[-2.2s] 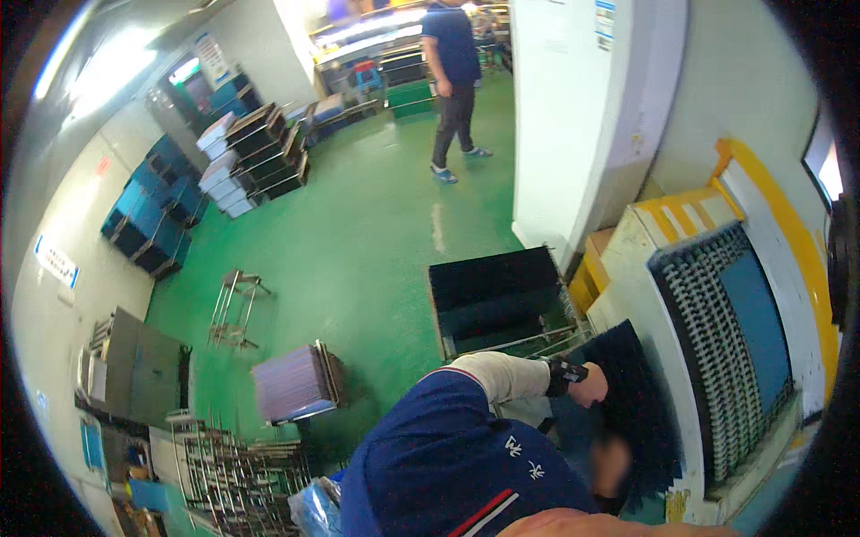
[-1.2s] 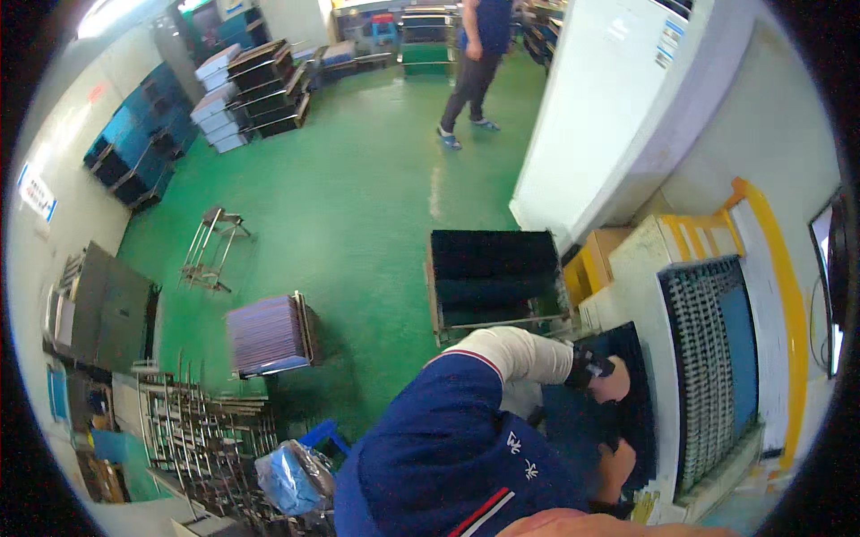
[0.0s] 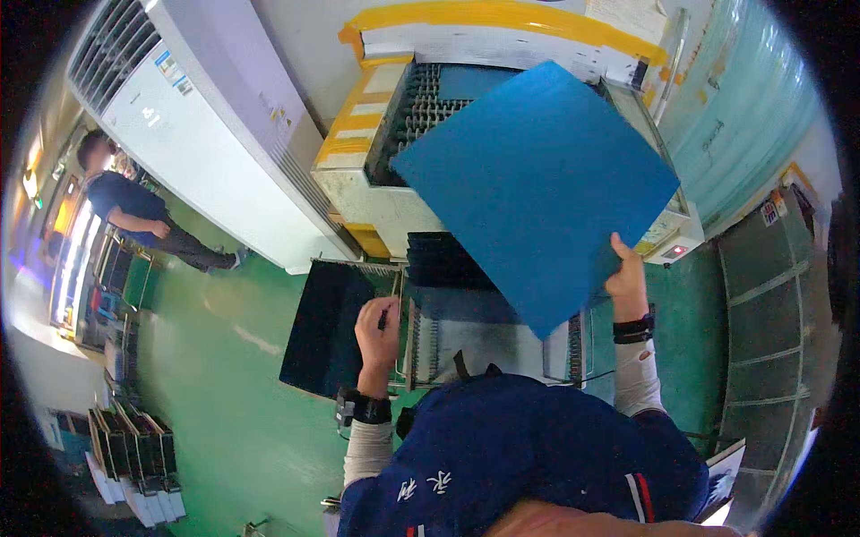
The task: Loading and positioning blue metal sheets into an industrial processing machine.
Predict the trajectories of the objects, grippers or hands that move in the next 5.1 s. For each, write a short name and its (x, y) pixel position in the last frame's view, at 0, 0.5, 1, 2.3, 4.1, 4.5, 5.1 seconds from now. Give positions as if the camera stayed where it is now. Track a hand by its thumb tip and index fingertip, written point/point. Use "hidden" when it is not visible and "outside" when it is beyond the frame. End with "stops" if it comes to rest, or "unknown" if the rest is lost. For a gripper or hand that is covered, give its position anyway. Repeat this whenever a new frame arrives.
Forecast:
blue metal sheet: (537, 188) (525, 178) (531, 157) (517, 152) stops
blue metal sheet: (460, 303) (460, 303) (460, 303) (492, 310) (495, 303) (491, 302) (498, 299)
left hand: (395, 307)/(394, 301) (420, 318)/(421, 312) (438, 307)/(439, 300) (476, 308)/(478, 291) (475, 320)/(472, 309) (460, 326)/(462, 313) (465, 311)/(471, 300)
right hand: (609, 239)/(599, 236) (526, 250)/(523, 253) (521, 222)/(517, 225) (526, 311)/(529, 295) (528, 301)/(535, 288) stops

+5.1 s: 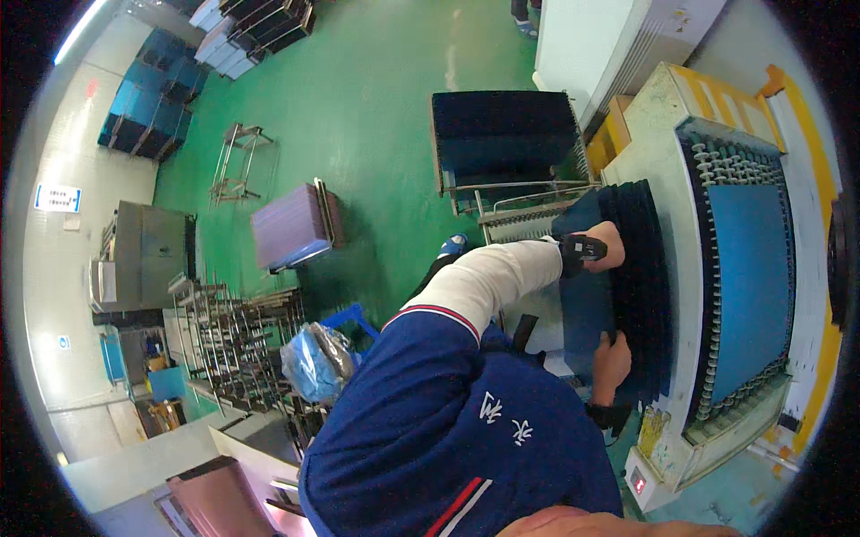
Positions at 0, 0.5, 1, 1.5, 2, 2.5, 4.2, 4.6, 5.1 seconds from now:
blue metal sheet: (589, 298) (585, 298) (587, 297) (588, 302) (588, 306) (587, 301) (594, 320) (596, 309) (597, 295)
left hand: (581, 266)/(592, 268) (590, 264)/(599, 266) (587, 261)/(596, 262) (584, 265)/(591, 262) (586, 272)/(591, 266) (589, 268)/(593, 264) (599, 319)/(601, 324) (607, 295)/(611, 296) (599, 269)/(603, 268)
right hand: (606, 336)/(619, 334) (608, 335)/(620, 336) (607, 334)/(619, 334) (608, 333)/(621, 333) (604, 336)/(617, 332) (608, 333)/(619, 334) (606, 343)/(618, 350) (601, 334)/(613, 344) (594, 323)/(599, 336)

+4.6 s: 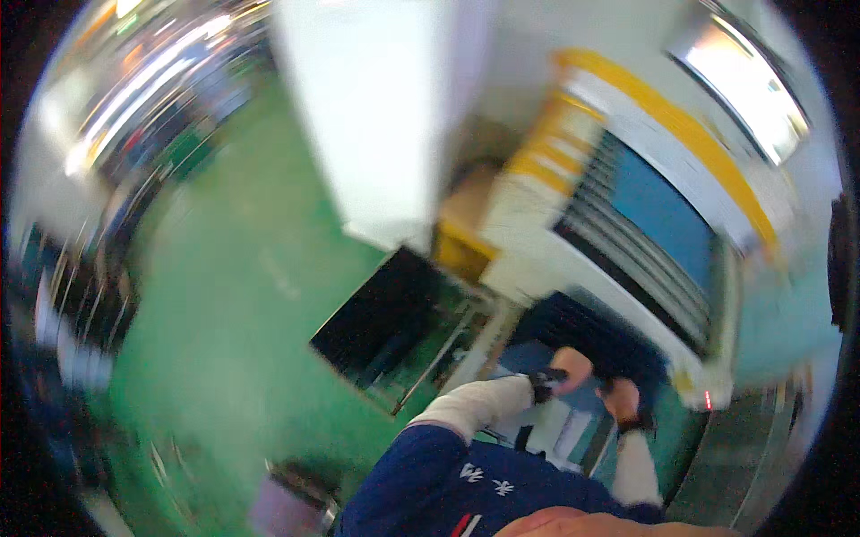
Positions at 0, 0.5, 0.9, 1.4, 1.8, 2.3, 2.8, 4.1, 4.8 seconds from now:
blue metal sheet: (580, 385) (582, 382) (573, 389) (568, 397) (570, 393) (639, 400) (713, 427) (664, 303) (664, 309)
left hand: (580, 373)/(582, 369) (566, 373)/(566, 367) (569, 378)/(569, 378) (565, 379)/(568, 376) (568, 378)/(573, 375) (680, 383)/(683, 365) (742, 445)/(753, 429) (601, 335)/(628, 327) (608, 351)/(630, 339)
right hand: (599, 394)/(610, 388) (588, 394)/(597, 394) (595, 400)/(606, 397) (594, 401)/(604, 397) (595, 398)/(604, 389) (705, 411)/(719, 387) (733, 460)/(752, 439) (642, 361)/(649, 341) (647, 380)/(654, 366)

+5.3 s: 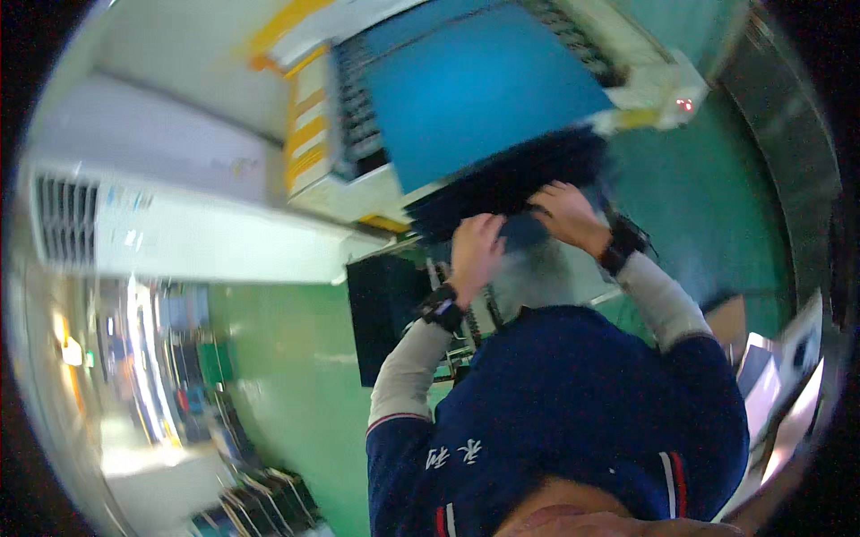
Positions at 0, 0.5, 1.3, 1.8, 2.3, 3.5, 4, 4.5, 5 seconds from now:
blue metal sheet: (519, 232) (530, 217) (529, 221) (531, 226) stops
left hand: (502, 240)/(501, 219) (510, 226)/(520, 218) (498, 218)/(495, 216) (498, 224)/(495, 221) (503, 230)/(500, 227) (499, 229)/(496, 225) stops
right hand: (538, 216)/(535, 202) (549, 199)/(548, 184) (549, 198)/(546, 180) (546, 203)/(541, 183) (551, 209)/(545, 189) (552, 203)/(548, 185) (549, 201)/(545, 182) stops

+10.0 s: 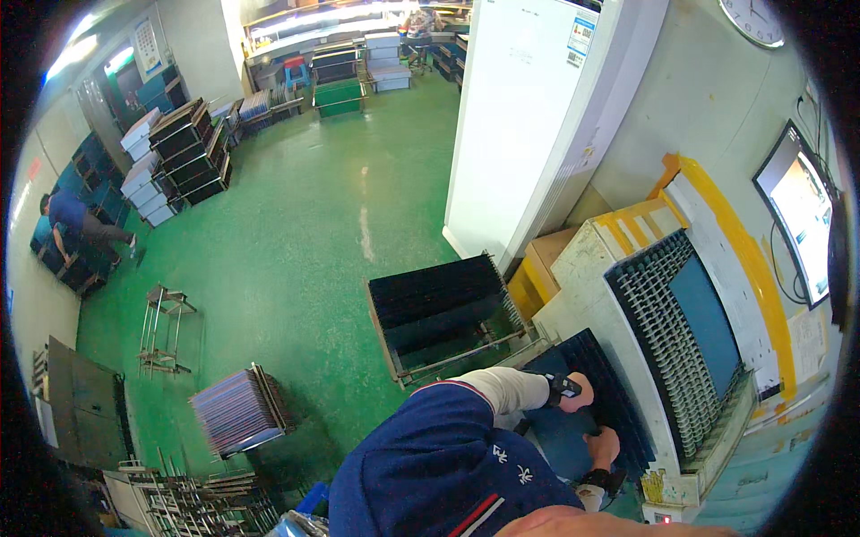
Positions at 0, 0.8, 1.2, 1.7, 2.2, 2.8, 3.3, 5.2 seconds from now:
blue metal sheet: (563, 430) (564, 430) (564, 430) (557, 409) (576, 405) (634, 419) (669, 403) (674, 355)
right hand: (588, 439)/(600, 433) (588, 440)/(599, 434) (589, 436)/(603, 431) (588, 433)/(601, 423) (607, 438)/(621, 426) (664, 481)/(673, 475) (655, 476)/(651, 472) (656, 395)/(647, 394)

